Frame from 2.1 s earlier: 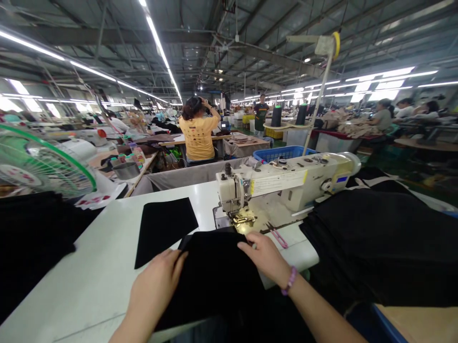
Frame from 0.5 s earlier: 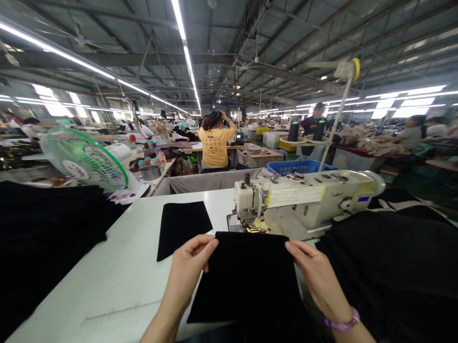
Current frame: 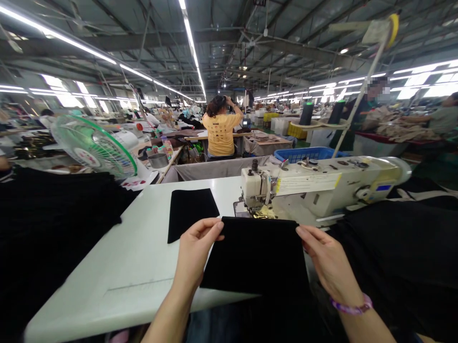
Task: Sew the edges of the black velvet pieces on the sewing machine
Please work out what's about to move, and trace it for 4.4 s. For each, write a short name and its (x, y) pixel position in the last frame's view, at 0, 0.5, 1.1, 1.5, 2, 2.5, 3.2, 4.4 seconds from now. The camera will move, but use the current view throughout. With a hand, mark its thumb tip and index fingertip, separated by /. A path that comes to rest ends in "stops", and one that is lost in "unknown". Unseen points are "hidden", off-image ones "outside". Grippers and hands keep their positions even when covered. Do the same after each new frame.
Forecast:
black velvet piece: (190, 210) (190, 210) (190, 210) (190, 210) (190, 210) (190, 210) (190, 210) (179, 198)
black velvet piece: (256, 255) (258, 257) (256, 255) (243, 259) (232, 266) (232, 258) (228, 242) (220, 207)
left hand: (225, 223)/(221, 222) (224, 223)/(219, 224) (230, 221)/(218, 221) (228, 220)/(218, 216) (249, 218)/(248, 217) (249, 214)/(247, 212) (261, 271)/(266, 268) (247, 227)/(244, 214)
right hand: (296, 229)/(294, 226) (291, 227)/(293, 225) (287, 220)/(290, 221) (286, 248)/(288, 242) (276, 285)/(266, 279) (278, 278)/(270, 279) (277, 277)/(266, 274) (259, 244)/(251, 239)

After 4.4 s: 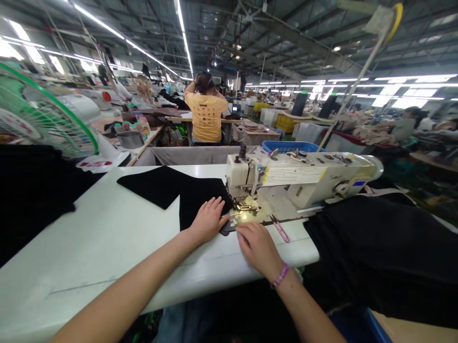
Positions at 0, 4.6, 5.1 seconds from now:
black velvet piece: hidden (192, 226) (99, 271)
right hand: (241, 236)/(233, 231) (208, 209)/(199, 212) (248, 239)/(220, 223)

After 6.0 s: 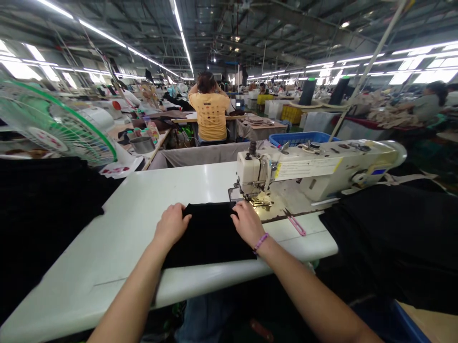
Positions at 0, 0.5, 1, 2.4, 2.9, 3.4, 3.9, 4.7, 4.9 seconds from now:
black velvet piece: (209, 234) (214, 253) (220, 256) (229, 256) (234, 254) (202, 231) (223, 261) (228, 246) (231, 246)
left hand: (189, 214)/(187, 213) (189, 228)/(182, 226) (175, 233)/(182, 225) (187, 224)/(176, 226) (186, 233)/(169, 230) unknown
right hand: (233, 215)/(230, 215) (240, 215)/(238, 212) (257, 216)/(256, 213) (266, 214)/(265, 213) (264, 210)/(266, 209) (250, 259)/(251, 249) (270, 279)/(262, 277) (273, 260)/(264, 260) (274, 262)/(264, 261)

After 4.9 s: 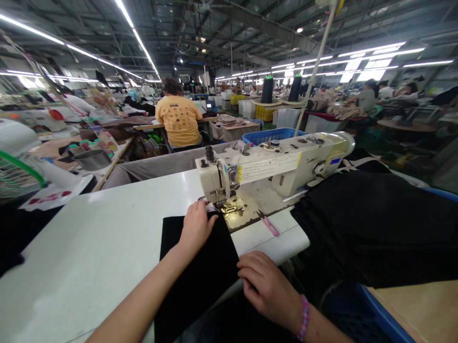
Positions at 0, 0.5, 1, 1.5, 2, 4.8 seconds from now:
black velvet piece: (199, 272) (189, 244) (184, 215) (179, 205) (166, 228) (133, 213)
left hand: (215, 217)/(214, 213) (219, 273)/(231, 260) (217, 235)/(223, 231) (211, 216)/(215, 209) (202, 237)/(204, 223) (180, 297)/(182, 300)
right hand: (248, 279)/(236, 281) (240, 265)/(228, 264) (229, 231)/(222, 231) (225, 235)/(220, 225) (207, 250)/(204, 234) (250, 246)/(240, 227)

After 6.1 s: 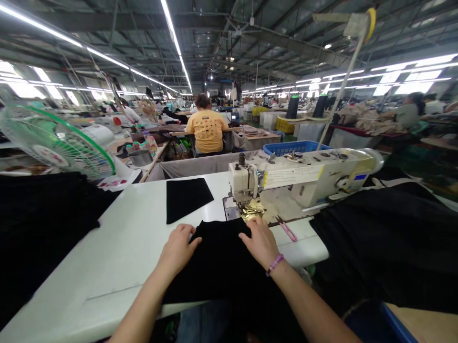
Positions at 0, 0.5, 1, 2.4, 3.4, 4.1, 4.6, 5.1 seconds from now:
black velvet piece: (186, 197) (186, 197) (186, 197) (186, 197) (186, 197) (186, 197) (186, 197) (186, 182)
black velvet piece: (218, 262) (218, 262) (221, 260) (225, 258) (224, 260) (225, 251) (220, 226) (214, 201)
left hand: (198, 236)/(196, 236) (193, 244)/(191, 236) (191, 235)/(188, 233) (181, 236)/(169, 235) (235, 211)/(234, 211) (234, 206)/(235, 202) (244, 262)/(253, 250) (240, 221)/(242, 220)
right hand: (242, 233)/(242, 231) (243, 232)/(242, 229) (260, 222)/(257, 220) (255, 217)/(257, 219) (267, 278)/(258, 278) (267, 266)/(258, 267) (260, 253)/(250, 249) (247, 222)/(242, 219)

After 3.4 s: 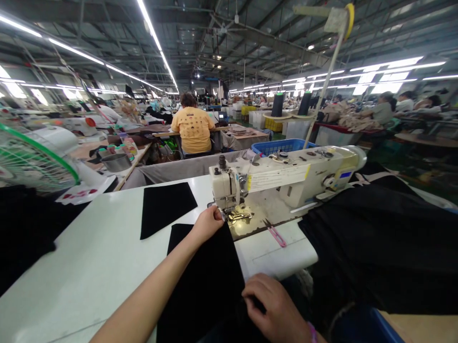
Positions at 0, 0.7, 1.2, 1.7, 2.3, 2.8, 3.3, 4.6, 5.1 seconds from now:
black velvet piece: (165, 206) (165, 206) (165, 206) (162, 191) (153, 194) (150, 194) (152, 191) stops
black velvet piece: (204, 284) (206, 272) (199, 242) (194, 212) (185, 211) (168, 220) stops
black velvet piece: hidden hidden hidden hidden (374, 223) (392, 235) (385, 222) (218, 325) (214, 262)
left hand: (221, 220)/(219, 220) (220, 214)/(221, 209) (229, 280)/(239, 265) (225, 232)/(228, 230) (216, 230)/(218, 216) (200, 223)/(202, 224) (251, 269)/(251, 228) unknown
right hand: (255, 298)/(244, 300) (254, 283)/(244, 287) (247, 268)/(236, 264) (233, 231)/(228, 228) (339, 225)/(341, 219) (361, 224)/(361, 225) (332, 225)/(331, 231) outside (240, 239)/(241, 244)

